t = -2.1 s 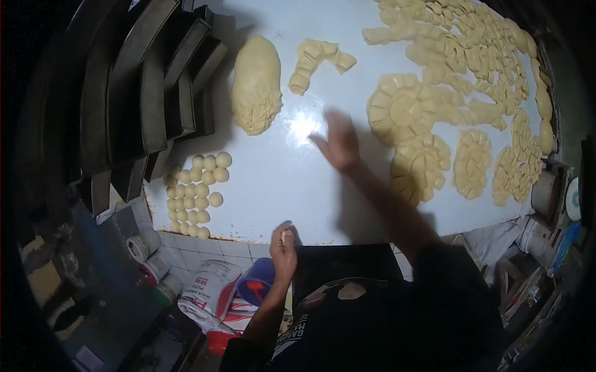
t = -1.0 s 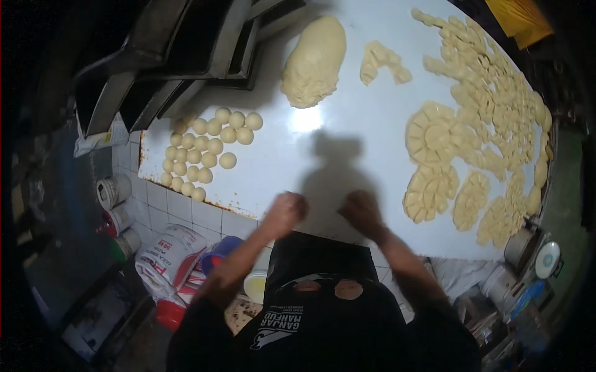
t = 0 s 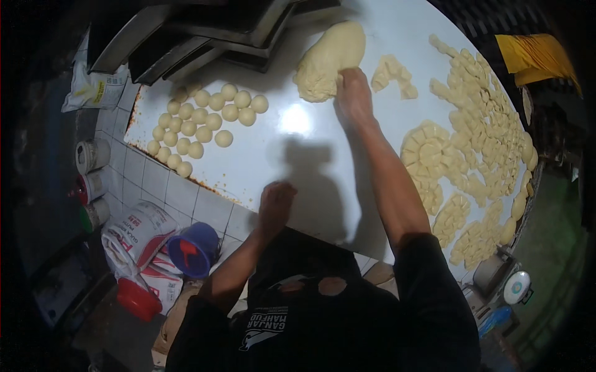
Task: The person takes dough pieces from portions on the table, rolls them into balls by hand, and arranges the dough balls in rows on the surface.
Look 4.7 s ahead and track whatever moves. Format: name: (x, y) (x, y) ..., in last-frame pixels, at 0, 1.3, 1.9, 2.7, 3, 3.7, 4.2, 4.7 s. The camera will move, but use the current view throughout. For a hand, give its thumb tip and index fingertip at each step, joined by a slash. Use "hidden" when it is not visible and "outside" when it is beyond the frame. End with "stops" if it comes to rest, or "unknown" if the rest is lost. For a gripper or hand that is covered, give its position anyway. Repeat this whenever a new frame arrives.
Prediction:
curved strip of dough portions: (391, 71) (391, 71) (391, 71) (391, 71) (381, 72) stops
left hand: (290, 196)/(288, 190) (274, 200)/(273, 186) (261, 212)/(253, 195) (270, 208)/(265, 186) (312, 193)/(311, 171) (250, 193)/(253, 182) (280, 190)/(278, 186) (296, 194)/(293, 187)
right hand: (342, 89)/(345, 87) (217, 98)/(219, 82) (282, 183)/(291, 179) (372, 89)/(385, 76) (393, 84)/(398, 73) (335, 217)/(340, 201) (325, 205)/(337, 202) (322, 196)/(328, 194)

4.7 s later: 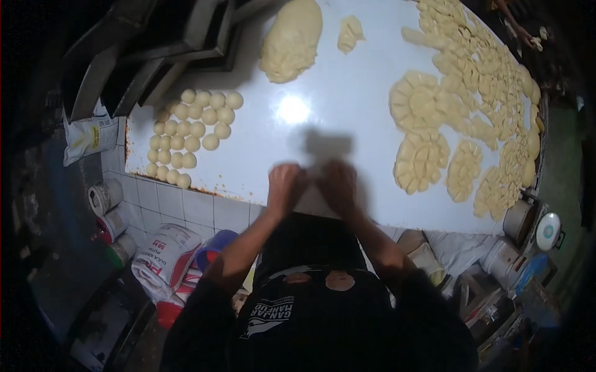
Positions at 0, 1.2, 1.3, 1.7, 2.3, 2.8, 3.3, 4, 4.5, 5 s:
left hand: (303, 173)/(299, 167) (321, 174)/(313, 162) (308, 194)/(305, 189) (298, 175)/(295, 169) (295, 62)/(293, 59) (307, 182)/(306, 170) (299, 167)/(294, 163) (274, 178)/(259, 162) (271, 167)/(257, 154) (279, 171)/(268, 157)
right hand: (331, 171)/(336, 167) (333, 177)/(337, 170) (339, 188)/(343, 178) (340, 164)/(345, 162) (312, 60)/(312, 52) (323, 161)/(328, 156) (341, 147)/(349, 142) (289, 167)/(289, 153) (295, 135)/(302, 129) (296, 43)/(302, 40)

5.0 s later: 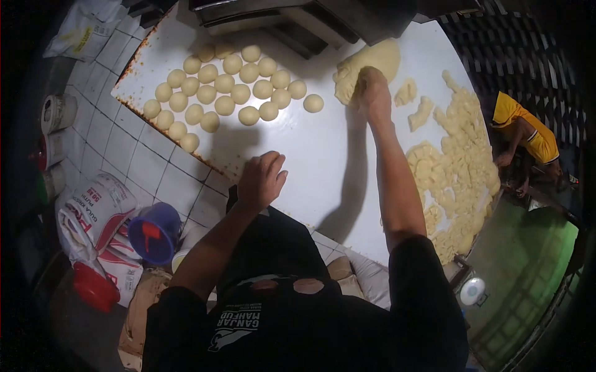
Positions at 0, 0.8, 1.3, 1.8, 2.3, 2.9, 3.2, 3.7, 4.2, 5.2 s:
curved strip of dough portions: (405, 92) (405, 92) (405, 92) (392, 107) (357, 198) hidden hidden hidden hidden hidden
left hand: (285, 175)/(283, 158) (278, 171)/(276, 156) (278, 177)/(276, 160) (300, 179)/(295, 149) (342, 205)/(343, 188) (322, 186)/(329, 172) (302, 175)/(302, 169) (309, 195)/(310, 190) (301, 166)/(308, 155) (315, 186)/(311, 183)
right hand: (366, 75)/(369, 74) (326, 178)/(331, 169) (359, 122)/(366, 112) (401, 106)/(399, 101) (381, 197)/(378, 190) (343, 181)/(351, 179) (336, 189)/(348, 191) (328, 194)/(335, 190) (341, 155)/(343, 155) (329, 185)/(338, 183)

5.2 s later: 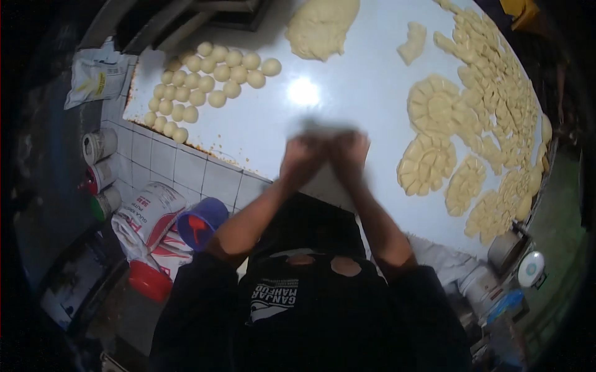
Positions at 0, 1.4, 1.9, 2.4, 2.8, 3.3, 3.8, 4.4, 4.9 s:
left hand: (312, 150)/(307, 147) (249, 185)/(232, 162) (272, 212)/(261, 195) (281, 198)/(275, 180) (286, 165)/(282, 146) (290, 163)/(287, 145) (259, 111)/(252, 95) (255, 139)/(249, 121) (383, 133)/(377, 115)
right hand: (330, 147)/(339, 143) (292, 109)/(288, 97) (324, 142)/(335, 123) (322, 147)/(332, 143) (332, 119)/(339, 116) (324, 149)/(332, 148) (324, 128)/(330, 123) (286, 153)/(290, 142) (412, 202)/(415, 201)

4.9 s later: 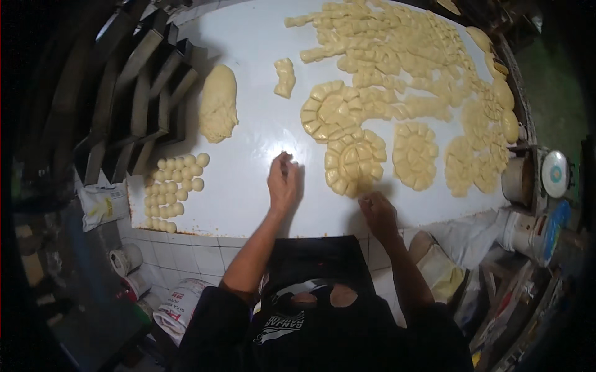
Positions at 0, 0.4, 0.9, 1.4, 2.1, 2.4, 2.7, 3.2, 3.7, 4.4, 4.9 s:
short strip of dough portions: (285, 78) (274, 72) (294, 112) (389, 183) hidden hidden hidden hidden hidden hidden hidden
small dough piece: hidden hidden hidden (239, 203) (228, 224) hidden hidden hidden hidden hidden hidden
left hand: (295, 163)/(285, 152) (289, 85)/(264, 71) (261, 145)/(262, 130) (243, 217)/(228, 195) (224, 226)/(224, 218) (257, 212)/(257, 199) (249, 207)/(247, 201) (260, 219)/(257, 216) (245, 196)/(241, 194) (239, 241)/(239, 235) (244, 205)/(240, 203)
right hand: (360, 203)/(364, 200) (297, 78)/(299, 73) (315, 92)/(319, 90) (403, 183)/(401, 178) (288, 222)/(288, 214) (276, 202)/(283, 194) (287, 202)/(292, 197) (275, 213)/(280, 206) (277, 189)/(282, 181) (264, 205)/(269, 203) (267, 192)/(271, 187)

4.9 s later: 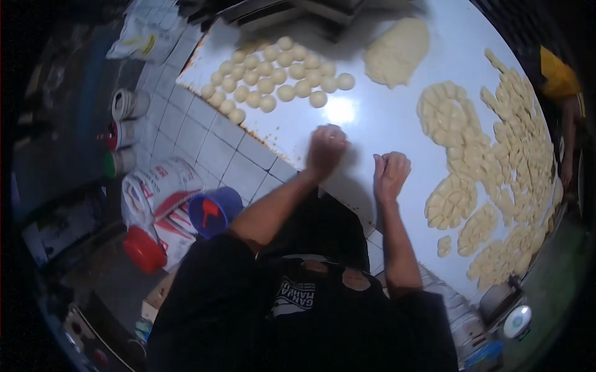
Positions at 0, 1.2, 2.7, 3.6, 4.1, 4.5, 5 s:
small dough piece: (444, 246) (443, 251) hidden hidden hidden hidden (327, 112)
left hand: (341, 156)/(340, 152) (385, 228)/(397, 214) (363, 158)/(359, 153) (376, 109)/(373, 106) (348, 184)/(347, 178) (355, 155)/(353, 152) (339, 181)/(339, 171)
right hand: (375, 166)/(383, 166) (436, 255)/(447, 256) (378, 166)/(388, 167) (374, 176)/(383, 177) (373, 194)/(380, 191) (386, 177)/(395, 177) (332, 129)/(339, 107)

